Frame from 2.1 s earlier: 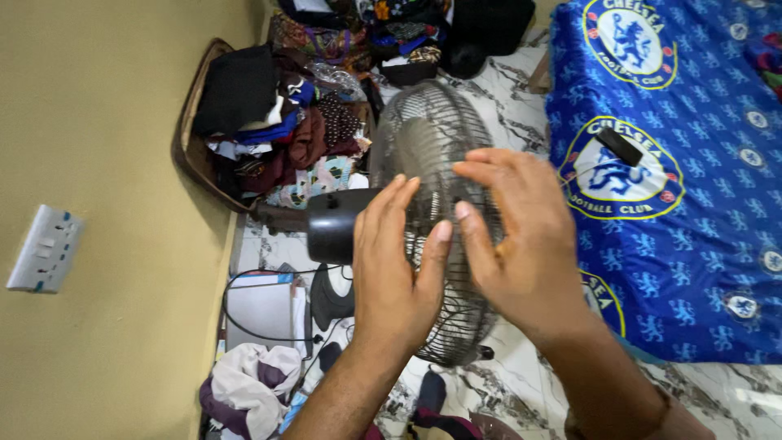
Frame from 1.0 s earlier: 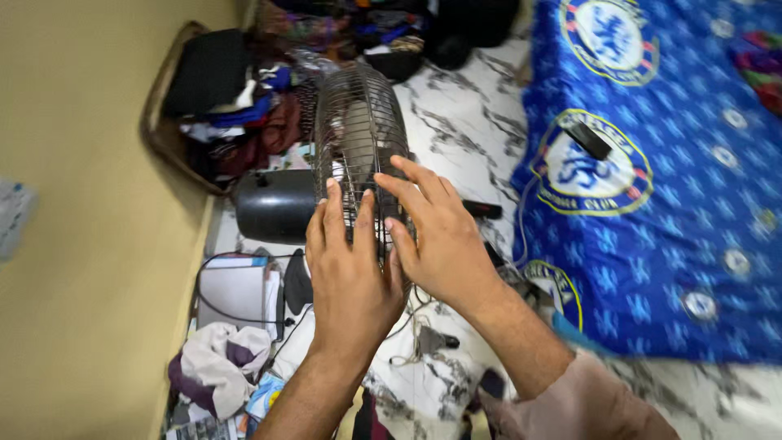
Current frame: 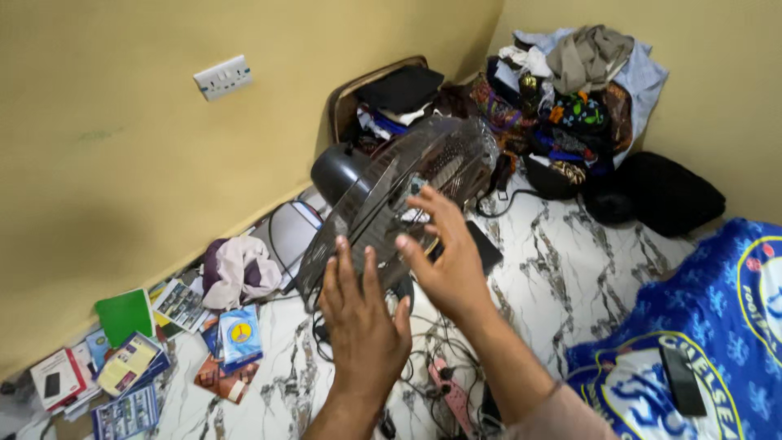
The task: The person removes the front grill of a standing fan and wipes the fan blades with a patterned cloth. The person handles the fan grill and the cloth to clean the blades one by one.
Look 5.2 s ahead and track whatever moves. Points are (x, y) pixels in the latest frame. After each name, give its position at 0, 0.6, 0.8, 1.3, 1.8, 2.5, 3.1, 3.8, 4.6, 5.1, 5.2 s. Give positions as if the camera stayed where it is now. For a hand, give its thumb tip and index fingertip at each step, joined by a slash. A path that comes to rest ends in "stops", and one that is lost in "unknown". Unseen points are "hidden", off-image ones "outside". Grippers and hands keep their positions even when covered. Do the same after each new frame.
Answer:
round black wire front fan grill: (415, 214) (406, 239) (403, 242) (421, 240) (431, 231) (411, 238) (386, 250) (387, 248) (410, 243) (408, 237) (402, 246)
left hand: (405, 300)/(365, 251) (406, 272)/(341, 242) (425, 238)/(397, 200) (430, 204)/(418, 169) (439, 203)/(414, 172) (467, 198)/(452, 150) (468, 199)/(453, 149) (467, 198)/(453, 149) (456, 192)/(450, 150) (399, 266)/(353, 235) (392, 280)/(340, 253)
right hand: (403, 241)/(410, 202) (436, 172)/(436, 141) (430, 178)/(428, 155) (435, 188)/(425, 167) (453, 156)/(446, 141) (456, 146)/(450, 135) (456, 152)/(451, 146) (457, 148)/(455, 149) (454, 161)/(443, 144) (401, 212)/(393, 189) (383, 237)/(378, 209)

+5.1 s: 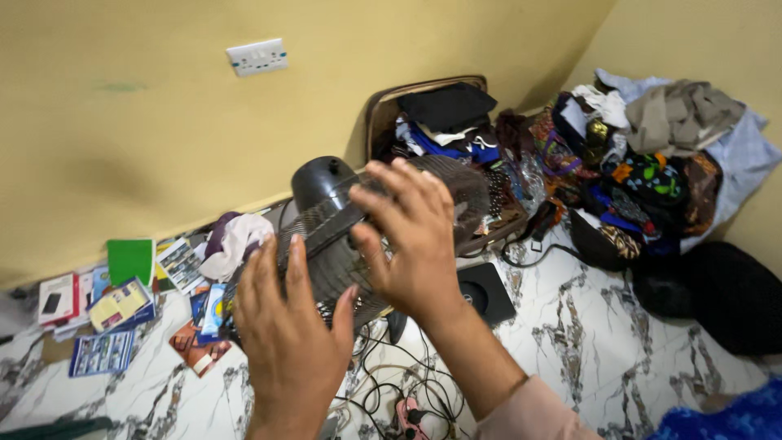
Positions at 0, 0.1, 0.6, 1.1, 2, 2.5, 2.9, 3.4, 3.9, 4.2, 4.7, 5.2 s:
round black wire front fan grill: (364, 259) (354, 268) (337, 276) (347, 279) (350, 271) (347, 268) (349, 269) (340, 275) (348, 271) (354, 274) stops
left hand: (349, 292)/(294, 238) (335, 307)/(273, 256) (222, 348)/(203, 321) (219, 340)/(210, 329) (216, 337)/(208, 327) (259, 350)/(209, 316) (265, 343)/(218, 313) (272, 334)/(229, 316) (306, 327)/(213, 312) (313, 329)/(214, 320) (312, 329)/(225, 320) (303, 332)/(216, 318)
right hand: (359, 225)/(359, 193) (329, 251)/(333, 214) (325, 245)/(324, 215) (297, 266)/(292, 240) (262, 332)/(221, 306) (254, 337)/(221, 305) (268, 341)/(224, 312) (341, 276)/(347, 221) (441, 207)/(453, 176) (469, 188)/(474, 169) (466, 176)/(471, 171) (456, 180)/(472, 177)

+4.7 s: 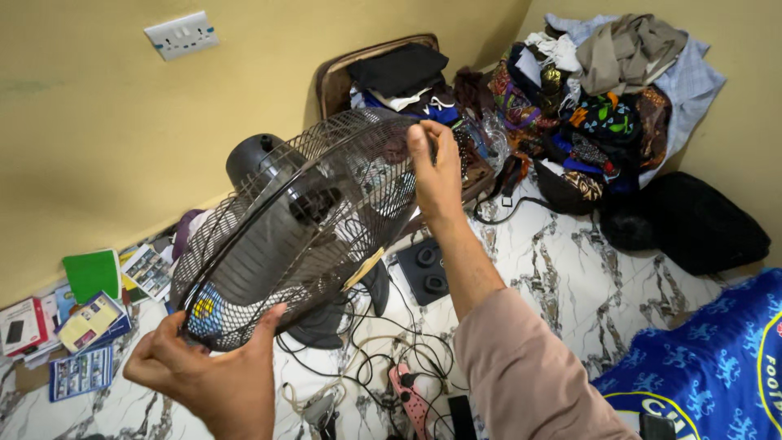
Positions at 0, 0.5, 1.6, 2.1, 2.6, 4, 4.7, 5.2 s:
round black wire front fan grill: (318, 244) (316, 246) (317, 243) (294, 239) (267, 253) (287, 265) (288, 268) (279, 275)
left hand: (277, 311)/(178, 316) (268, 315)/(169, 316) (341, 279)/(293, 228) (338, 275)/(280, 229) (287, 272)/(199, 260) (109, 351)/(108, 348) (116, 355)/(120, 367) (108, 357)/(96, 377)
right hand: (414, 134)/(421, 129) (405, 140)/(422, 136) (368, 181)/(402, 132) (375, 188)/(395, 140) (327, 241)/(345, 171) (394, 182)/(403, 156) (384, 195)/(401, 157) (365, 218)/(389, 166)

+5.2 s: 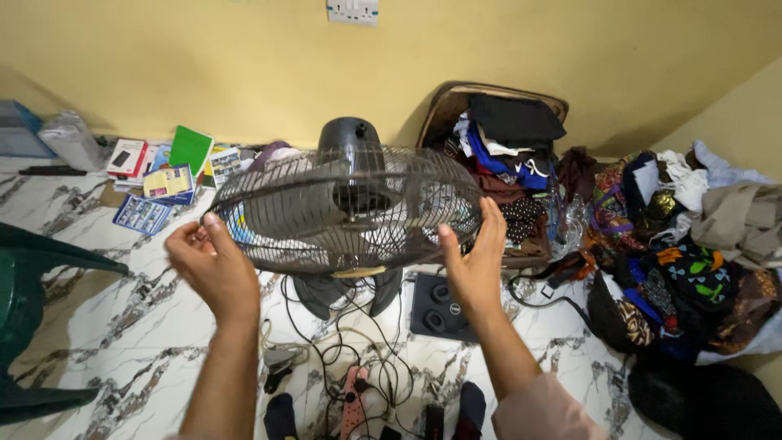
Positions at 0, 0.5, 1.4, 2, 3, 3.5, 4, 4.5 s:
round black wire front fan grill: (351, 229) (353, 206) (363, 207) (361, 274) (356, 357) (298, 351) (229, 373) (178, 363)
left hand: (211, 214)/(195, 223) (340, 223)/(298, 185) (311, 192)/(295, 193) (323, 250)/(305, 253) (374, 357)/(348, 356) (307, 319)/(289, 338) (229, 320)/(214, 364) (190, 359)/(180, 393)
right hand: (441, 224)/(485, 194) (391, 229)/(426, 176) (411, 178)/(419, 171) (412, 255)/(425, 244) (393, 297)/(430, 300) (342, 292)/(366, 288) (276, 306)/(296, 307) (222, 330)/(259, 315)

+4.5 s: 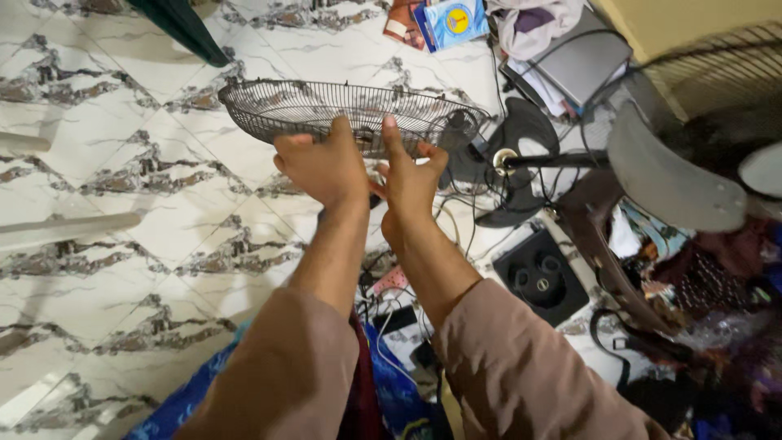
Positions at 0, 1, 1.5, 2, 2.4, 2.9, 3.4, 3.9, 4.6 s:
round black wire front fan grill: (352, 120) (350, 47) (354, 78) (349, 81) (332, 76) stops
left hand: (339, 119)/(306, 139) (350, 124)/(338, 133) (359, 136)/(350, 154) (357, 148)/(361, 154) (357, 151)/(363, 153) (336, 161)/(338, 161) (239, 79)/(243, 71) outside outside
right hand: (389, 126)/(418, 146) (376, 124)/(397, 119) (376, 130)/(392, 124) (377, 143)/(393, 138) (386, 132)/(381, 138) (360, 124)/(358, 121) (254, 47)/(238, 43) outside outside

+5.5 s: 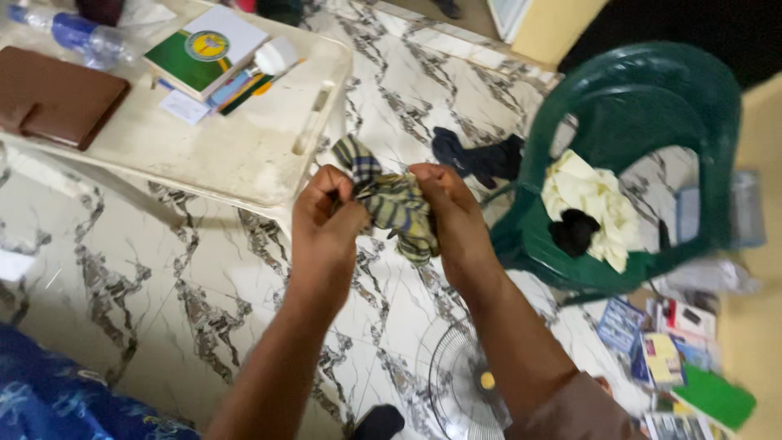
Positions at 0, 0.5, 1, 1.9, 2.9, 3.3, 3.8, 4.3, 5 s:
yellow and navy checked cloth: (391, 205) outside hidden hidden hidden hidden hidden hidden hidden
left hand: (363, 209)/(348, 203) (705, 408)/(705, 383) unknown
right hand: (427, 174)/(412, 172) outside outside unknown

